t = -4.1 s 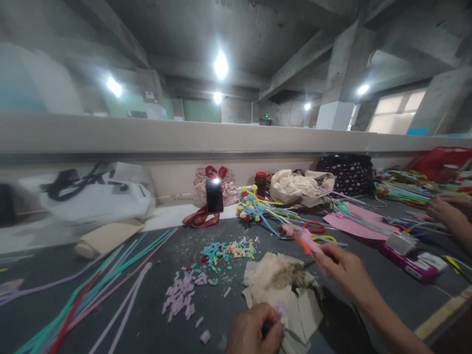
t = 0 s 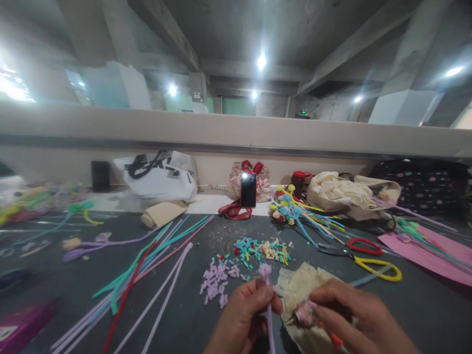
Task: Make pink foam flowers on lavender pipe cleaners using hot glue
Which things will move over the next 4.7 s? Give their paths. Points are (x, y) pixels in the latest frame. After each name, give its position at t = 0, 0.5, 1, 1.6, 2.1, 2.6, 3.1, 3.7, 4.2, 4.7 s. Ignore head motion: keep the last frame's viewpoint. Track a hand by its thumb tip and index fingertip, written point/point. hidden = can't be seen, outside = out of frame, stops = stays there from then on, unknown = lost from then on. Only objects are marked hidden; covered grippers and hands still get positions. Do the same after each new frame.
pink hot glue gun: (313, 317) (321, 313) (330, 310) stops
lavender pipe cleaner with foam flower: (268, 296) (268, 297) (274, 310) (278, 311) (281, 305) (283, 307) (285, 305) (280, 301) (276, 296) (272, 292)
left hand: (275, 287)/(276, 308) (272, 286)/(276, 306) (279, 297)/(283, 318) (280, 301)/(283, 323) (281, 305)/(285, 324) (284, 307)/(287, 325) (283, 305)/(285, 323) (278, 302)/(281, 326) unknown
right hand: (316, 312)/(312, 321) (282, 284)/(284, 294) (286, 282)/(291, 290) (286, 288)/(293, 294) (287, 293)/(292, 297) (290, 299)/(291, 302) (288, 278)/(292, 286) (296, 333)/(272, 285) (290, 326)/(275, 302) (294, 283)/(276, 253)

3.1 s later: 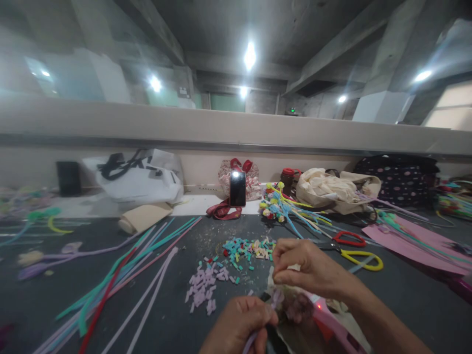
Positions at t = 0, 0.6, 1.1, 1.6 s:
lavender pipe cleaner with foam flower: (274, 306) (269, 303) (264, 298) (260, 294)
right hand: (276, 279)/(281, 286) (284, 337)/(260, 288) (278, 330)/(263, 306) (282, 285)/(264, 254)

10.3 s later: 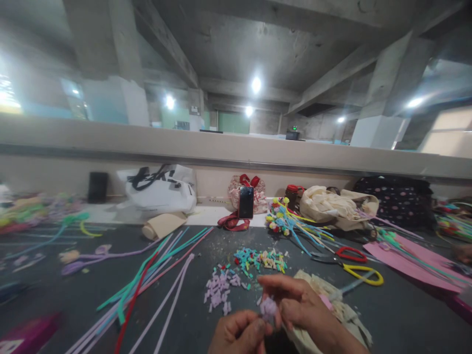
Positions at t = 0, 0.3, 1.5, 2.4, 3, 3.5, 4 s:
pink hot glue gun: (325, 301) (325, 301) (325, 301) (321, 309) (354, 263) (340, 273) (344, 283)
lavender pipe cleaner with foam flower: (268, 312) (263, 313) (217, 294) outside outside (287, 295) (292, 304)
right hand: (276, 312)/(260, 288) (268, 296)/(257, 289) (252, 311)/(250, 319) (337, 327)/(343, 337) (363, 274)/(356, 276) (355, 289)/(352, 297) (363, 308)/(354, 303)

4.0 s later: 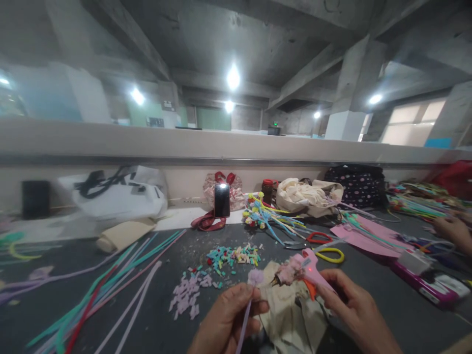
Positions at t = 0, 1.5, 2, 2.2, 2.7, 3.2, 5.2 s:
pink hot glue gun: (307, 267) (300, 272) (299, 278) (302, 280) (301, 280) (295, 284) (299, 261)
lavender pipe cleaner with foam flower: (251, 299) (267, 313) (259, 306) (261, 307) (262, 306) (261, 300) (242, 291)
left hand: (257, 288)/(257, 298) (269, 305)/(270, 320) (262, 298)/(266, 310) (263, 299)/(267, 310) (267, 301)/(270, 312) (264, 299)/(268, 312) (251, 289)/(245, 305)
right hand: (319, 288)/(314, 285) (290, 283)/(296, 294) (282, 303)/(282, 296) (287, 297)/(288, 298) (284, 300)/(285, 304) (272, 305)/(277, 308) (290, 274)/(284, 279)

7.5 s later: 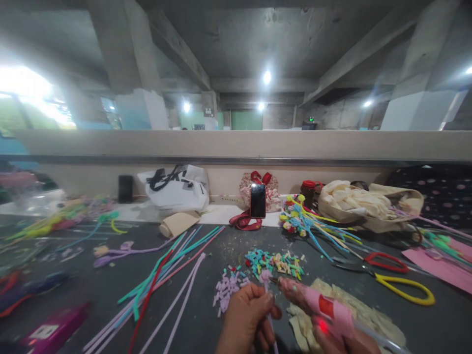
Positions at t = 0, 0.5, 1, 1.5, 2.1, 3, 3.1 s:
pink hot glue gun: hidden hidden (362, 334) (350, 336) (339, 331) stops
lavender pipe cleaner with foam flower: (267, 296) (267, 296) (259, 303) (225, 303) (226, 308) (236, 304) (236, 300)
small lilac foam petal: hidden hidden hidden (241, 353) (245, 326) (250, 294) (243, 294)
left hand: (273, 292)/(271, 304) (272, 291)/(270, 304) (261, 281)/(263, 301) (232, 280)/(229, 295) (231, 286)/(230, 302) (240, 290)/(239, 307) (240, 289)/(240, 305)

